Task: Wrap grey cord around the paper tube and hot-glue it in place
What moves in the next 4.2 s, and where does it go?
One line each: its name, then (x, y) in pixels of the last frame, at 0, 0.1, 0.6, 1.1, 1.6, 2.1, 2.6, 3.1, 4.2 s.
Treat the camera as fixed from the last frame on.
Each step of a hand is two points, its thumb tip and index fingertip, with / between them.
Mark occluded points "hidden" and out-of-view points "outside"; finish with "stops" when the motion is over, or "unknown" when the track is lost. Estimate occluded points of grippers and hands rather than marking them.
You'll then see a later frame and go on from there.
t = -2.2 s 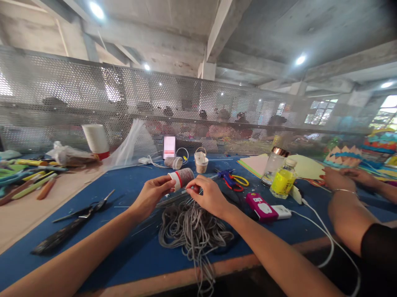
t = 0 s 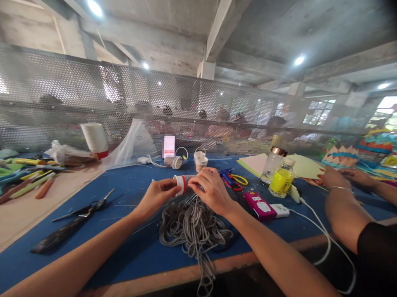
left hand: (183, 188)/(187, 184) (183, 188)/(187, 184) (183, 189)/(187, 188) (185, 190)/(188, 189) (185, 191)/(187, 191) (185, 192)/(187, 192) (185, 192)/(187, 193) stops

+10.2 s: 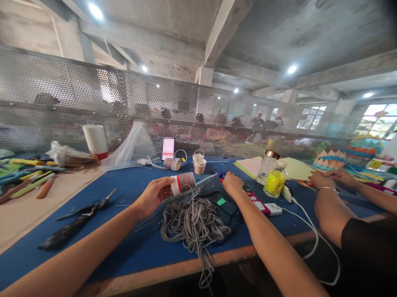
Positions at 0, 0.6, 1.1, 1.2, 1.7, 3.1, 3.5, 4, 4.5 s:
white and red paper tube: (183, 182) (180, 180) (179, 179) (179, 178) (177, 174) (175, 171) stops
blue hot glue gun: (222, 176) (233, 163) (211, 164) (206, 167) (200, 171) (194, 179) stops
left hand: (174, 180)/(178, 178) (171, 177)/(176, 175) (171, 177)/(175, 175) (170, 177)/(175, 175) (167, 176)/(172, 173) stops
right hand: (227, 179)/(229, 176) (231, 167)/(235, 163) (206, 169)/(204, 170) (201, 173)/(200, 172) (196, 178)/(193, 178) (190, 186)/(194, 186) stops

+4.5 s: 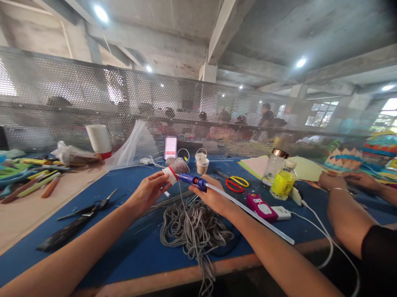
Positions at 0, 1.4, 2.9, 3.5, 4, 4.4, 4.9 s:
blue hot glue gun: (194, 181) (193, 182) (194, 181) (199, 172) (223, 166) (234, 163) (226, 176)
right hand: (191, 188)/(197, 187) (192, 189)/(198, 188) (191, 187)/(197, 187) (196, 180)/(198, 187) unknown

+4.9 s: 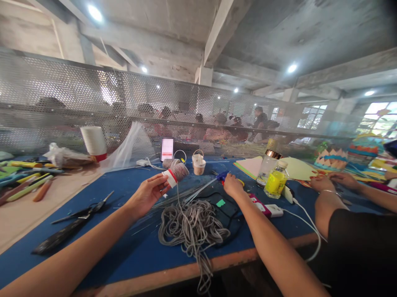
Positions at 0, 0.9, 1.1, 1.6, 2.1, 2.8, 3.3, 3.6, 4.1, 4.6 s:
white and red paper tube: (176, 174) (177, 173) (177, 175) (184, 186) (186, 189) stops
left hand: (167, 179)/(166, 176) (172, 180)/(171, 177) (172, 180)/(172, 178) (179, 185)/(181, 183) (181, 187)/(184, 188) (183, 189)/(184, 190) stops
right hand: (229, 181)/(229, 177) (183, 196)/(181, 195) (185, 191)/(185, 193) (188, 188)/(186, 190) (188, 186)/(189, 185) stops

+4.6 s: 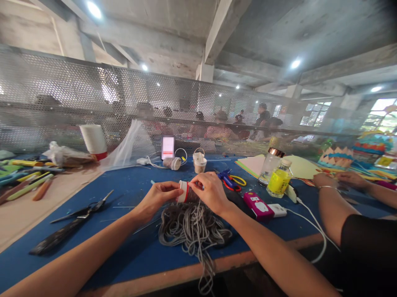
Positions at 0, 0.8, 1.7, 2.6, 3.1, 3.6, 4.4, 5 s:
left hand: (184, 190)/(185, 191) (184, 191)/(185, 191) (184, 191)/(185, 192) (184, 191)/(184, 193) (184, 191)/(185, 193) (184, 191)/(185, 193) (183, 189)/(183, 190) (178, 185)/(180, 185)
right hand: (190, 184)/(192, 185) (190, 184)/(192, 185) (191, 184)/(193, 186) (191, 184)/(193, 186) (190, 184)/(193, 186) (190, 184)/(192, 186) (192, 181)/(193, 182) (195, 177)/(196, 170)

